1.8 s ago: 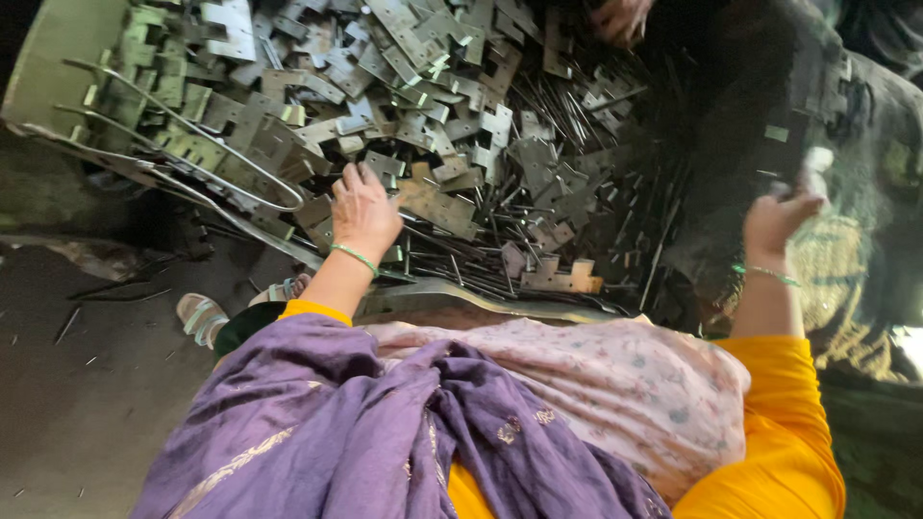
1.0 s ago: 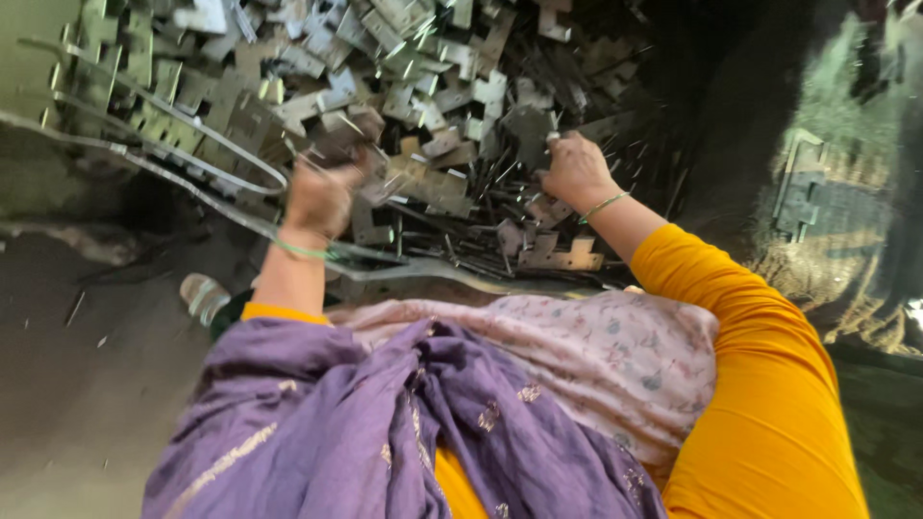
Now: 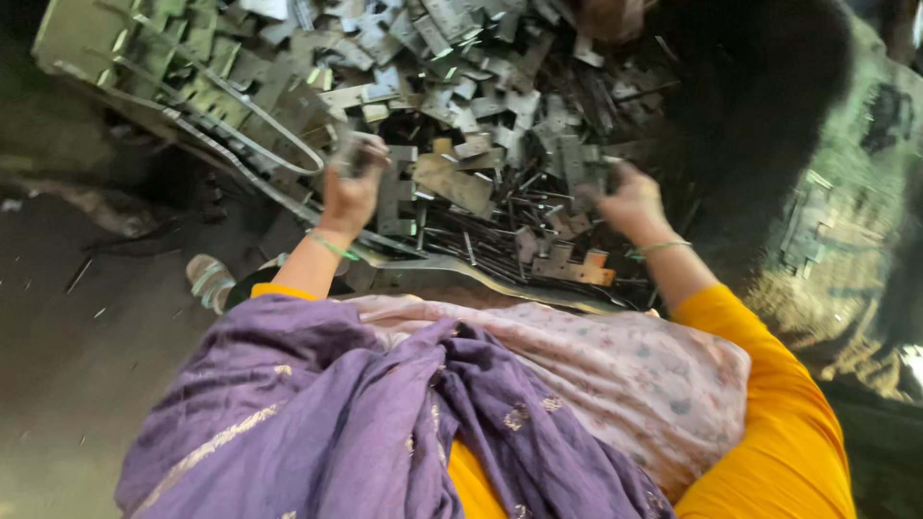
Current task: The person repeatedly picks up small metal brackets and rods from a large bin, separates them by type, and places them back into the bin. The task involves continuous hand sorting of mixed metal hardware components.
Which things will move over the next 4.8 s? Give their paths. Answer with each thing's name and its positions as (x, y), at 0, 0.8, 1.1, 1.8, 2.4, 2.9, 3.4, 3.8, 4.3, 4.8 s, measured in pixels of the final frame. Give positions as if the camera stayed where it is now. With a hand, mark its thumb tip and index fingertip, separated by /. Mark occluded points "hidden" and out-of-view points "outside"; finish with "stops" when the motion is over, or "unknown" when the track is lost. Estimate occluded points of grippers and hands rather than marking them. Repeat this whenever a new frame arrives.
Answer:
steel hinge leaf: (353, 156) (398, 196) (461, 226) (822, 217) (795, 228) (795, 228) hidden hidden hidden hidden
steel hinge leaf: (609, 179) (583, 194) (475, 237) (822, 217) (795, 228) (795, 228) hidden hidden hidden hidden
steel hinge leaf: (397, 190) (397, 190) (397, 190) (459, 188) (454, 197) (471, 203) (446, 188) (500, 214) (842, 211) (809, 238)
steel hinge leaf: hidden hidden (555, 139) (555, 139) (559, 153) (630, 156) (613, 198) (516, 226) (842, 211) (809, 238)
steel hinge leaf: hidden hidden hidden hidden hidden (365, 195) (365, 195) (365, 195) (386, 172) (397, 199)
left hand: (381, 152)/(377, 151) (421, 187)/(436, 172) (454, 187)/(494, 191) (427, 214)/(421, 164) (406, 182)/(431, 194) (469, 238)/(484, 230) (479, 189)/(487, 178) (502, 188)/(516, 185) (393, 198)/(378, 168) (399, 182)/(405, 172)
right hand: (579, 193)/(603, 164) (597, 179)/(605, 130) (496, 245)/(473, 208) (809, 247)/(863, 212) (570, 189)/(583, 166) (614, 168)/(615, 152) (624, 185)/(628, 154) (517, 241)/(503, 214) (817, 243)/(875, 207) (581, 240)/(576, 218)

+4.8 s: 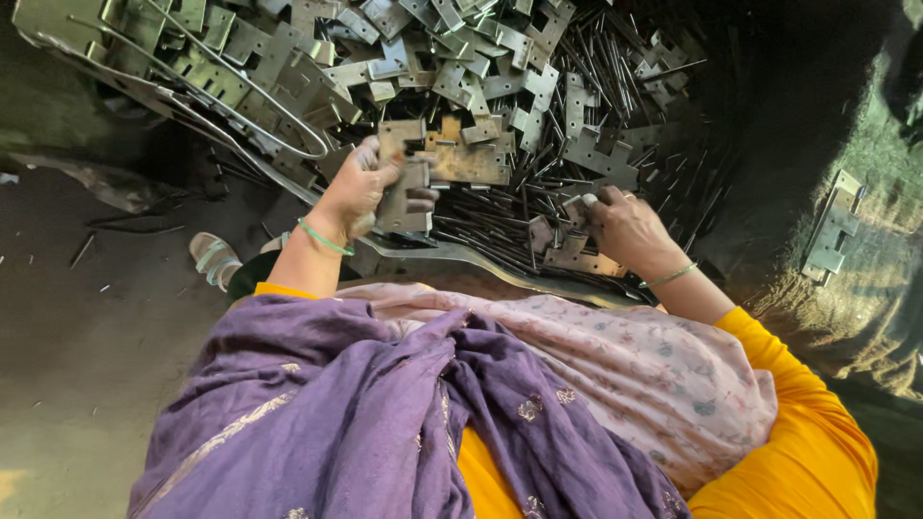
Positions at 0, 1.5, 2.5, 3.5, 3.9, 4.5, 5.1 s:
steel hinge leaf: (404, 176) (489, 196) (791, 159) (803, 187) (832, 224) (832, 224) hidden
steel hinge leaf: (583, 212) (522, 194) (787, 160) (803, 187) (832, 224) (832, 224) hidden
shiny steel hinge leaf: hidden hidden (349, 121) (433, 220) (420, 221) (423, 167) (495, 202)
steel hinge leaf: hidden hidden hidden (585, 193) (585, 200) (587, 191) (515, 210)
left hand: (406, 159)/(412, 148) (483, 170)/(507, 157) (367, 162)/(349, 128) (437, 225)/(441, 221) (429, 235)/(438, 230) (426, 132)/(444, 128) (479, 168)/(527, 174)
right hand: (591, 224)/(587, 201) (582, 229)/(553, 222) (766, 196)/(808, 178) (744, 187)/(774, 156) (604, 192)/(618, 162) (608, 228)/(592, 196) (528, 245)/(512, 203)

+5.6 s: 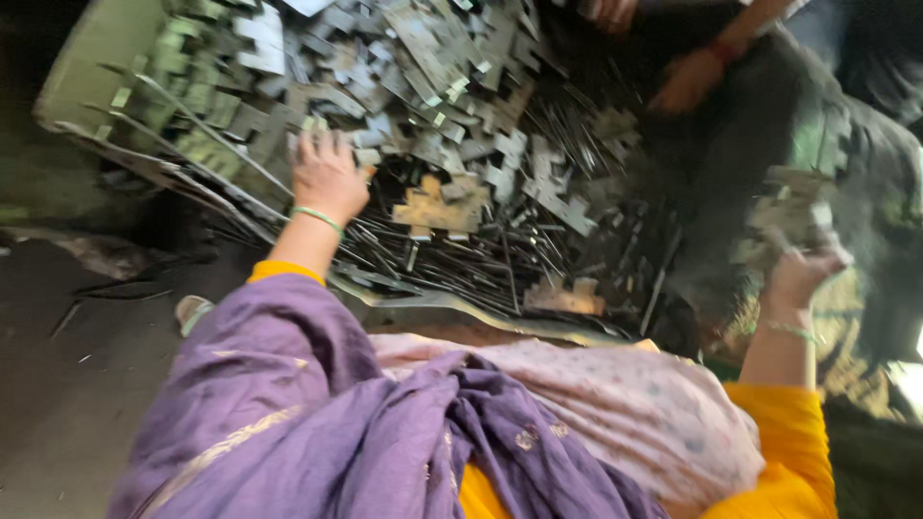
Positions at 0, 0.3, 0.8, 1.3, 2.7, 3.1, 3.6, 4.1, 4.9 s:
shiny steel hinge leaf: (790, 209) (763, 243) (770, 258) (770, 258) hidden hidden hidden hidden hidden
steel hinge leaf: (790, 209) (763, 244) (770, 258) (770, 258) hidden hidden hidden hidden hidden
steel hinge leaf: hidden (364, 160) (448, 229) (536, 268) (687, 214) (788, 248) (783, 261) (783, 261) hidden
steel hinge leaf: (560, 203) (560, 203) (558, 193) (624, 211) (689, 214) (789, 247) (783, 261) (783, 261) hidden
steel hinge leaf: hidden hidden hidden hidden (473, 179) (523, 237) (482, 158) (553, 235) (511, 254)
steel hinge leaf: hidden hidden hidden hidden hidden hidden (578, 235) (671, 238) (524, 261)
left hand: (374, 168)/(340, 128) (375, 180)/(337, 159) (438, 230)/(445, 219) (522, 274)/(531, 265) (460, 209)/(465, 183) (480, 235)/(486, 228) (486, 200)/(496, 172) (530, 242)/(536, 231) (531, 236)/(537, 227)
right hand: (761, 234)/(778, 218) (725, 227)/(741, 217) (567, 224)/(580, 190) (632, 222)/(639, 204) (669, 230)/(683, 208) (781, 278)/(809, 238) (572, 257)/(570, 214) (653, 251)/(657, 235) (533, 273)/(517, 258)

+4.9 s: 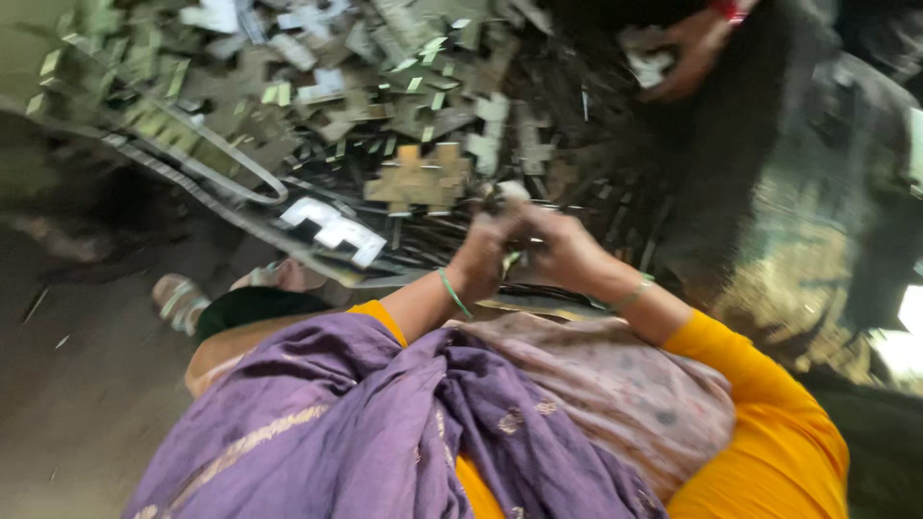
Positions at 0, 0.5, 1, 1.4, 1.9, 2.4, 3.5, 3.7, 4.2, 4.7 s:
steel hinge leaf: (500, 223) (723, 146) (777, 230) (777, 230) (777, 230) hidden hidden hidden hidden hidden
steel hinge leaf: (515, 231) (723, 146) (777, 230) (777, 230) (777, 230) hidden hidden hidden hidden hidden
shiny steel hinge leaf: (332, 231) (354, 228) (440, 219) (363, 158) (458, 218) (404, 181) (517, 233) (519, 240) (538, 239) (570, 246)
steel hinge leaf: hidden hidden hidden hidden (593, 226) (595, 192) (525, 228) (529, 234) (548, 233) (576, 241)
thin metal rod: hidden hidden hidden hidden (556, 216) (419, 198) hidden hidden hidden hidden
left hand: (524, 205)/(531, 195) (349, 231)/(317, 171) (432, 209)/(445, 183) (365, 131)/(373, 121) (468, 222)/(466, 217) (408, 162)/(421, 156) (216, 186)/(328, 138) (199, 206)/(326, 134) (294, 121)/(250, 95) (328, 142)/(322, 127)
right hand: (527, 244)/(510, 228) (730, 191)/(773, 164) (625, 218)/(626, 189) (561, 248)/(539, 225) (582, 227)/(583, 210) (613, 210)/(603, 189) (555, 239)/(538, 206) (558, 241)/(540, 212) (576, 247)/(562, 216) (600, 238)/(589, 213)

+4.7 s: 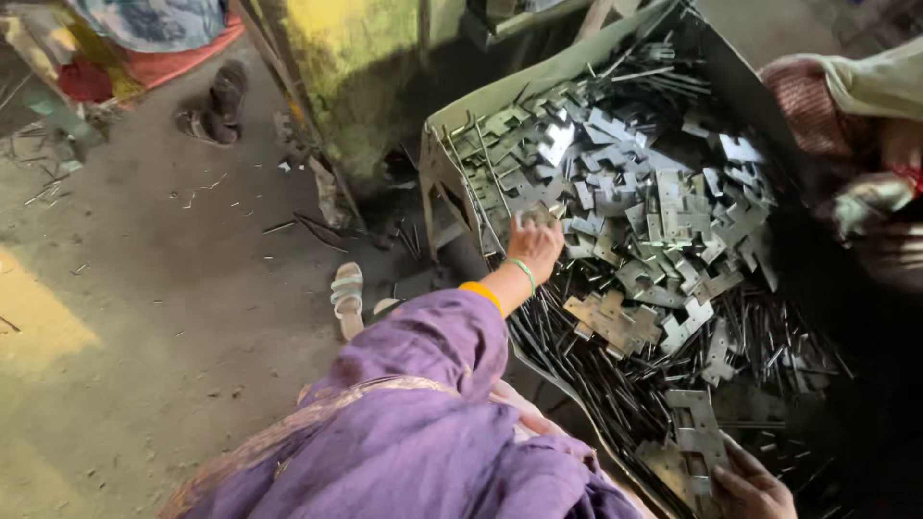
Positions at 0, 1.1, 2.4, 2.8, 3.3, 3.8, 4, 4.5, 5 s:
shiny steel hinge leaf: (695, 440) outside outside hidden hidden hidden hidden hidden hidden
steel hinge leaf: (705, 440) outside outside hidden hidden hidden hidden hidden hidden
steel hinge leaf: (539, 216) (639, 260) (638, 313) (645, 370) (738, 399) outside outside outside hidden
steel hinge leaf: hidden hidden (762, 454) (655, 388) (738, 399) outside outside outside hidden
shiny steel hinge leaf: hidden hidden hidden hidden (547, 198) (565, 197) (574, 196) (621, 364) (610, 379)
rusty hinge leaf: (663, 469) (663, 469) (663, 469) (663, 469) (663, 469) (663, 469) (663, 469) (659, 438) (696, 447)
left hand: (544, 235)/(546, 224) (564, 271)/(579, 236) (635, 323)/(642, 327) (652, 355)/(671, 378) (545, 248)/(547, 214) (582, 233)/(587, 223) (565, 220)/(571, 209) (597, 375)/(605, 370) (590, 389)/(590, 385)
right hand: (717, 457)/(714, 429) outside (776, 446)/(774, 432) (639, 418)/(644, 379) (730, 446)/(727, 415) outside outside (681, 454)/(687, 440) (715, 454)/(723, 438)

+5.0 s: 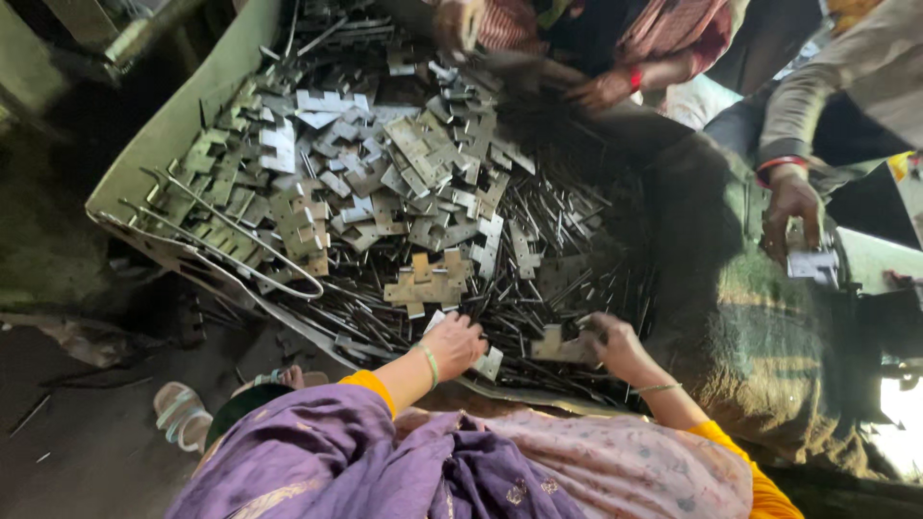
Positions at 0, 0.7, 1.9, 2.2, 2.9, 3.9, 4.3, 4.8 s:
shiny steel hinge leaf: (469, 346) (500, 349) (563, 287) (768, 308) (719, 332) (719, 332) (719, 332) hidden
rusty hinge leaf: (565, 346) (589, 339) (568, 293) (767, 308) (719, 332) (719, 332) (719, 332) hidden
shiny steel hinge leaf: hidden hidden (301, 231) (300, 228) (392, 261) (352, 290) (422, 310) (632, 243)
steel hinge leaf: (524, 249) (524, 249) (524, 249) (524, 249) (516, 250) (571, 247) (476, 275) (635, 243)
left hand: (470, 354)/(469, 350) (486, 348)/(487, 348) (489, 351)/(483, 292) (331, 265)/(304, 227) (349, 244)/(365, 247) (366, 302)/(369, 293) (411, 285)/(433, 279) (378, 359)/(379, 328)
right hand: (584, 336)/(582, 320) (595, 304)/(588, 300) (579, 301)/(570, 270) (739, 325)/(766, 289) (523, 265)/(525, 243) (604, 233)/(603, 219) (478, 289)/(481, 283) (643, 284)/(637, 264)

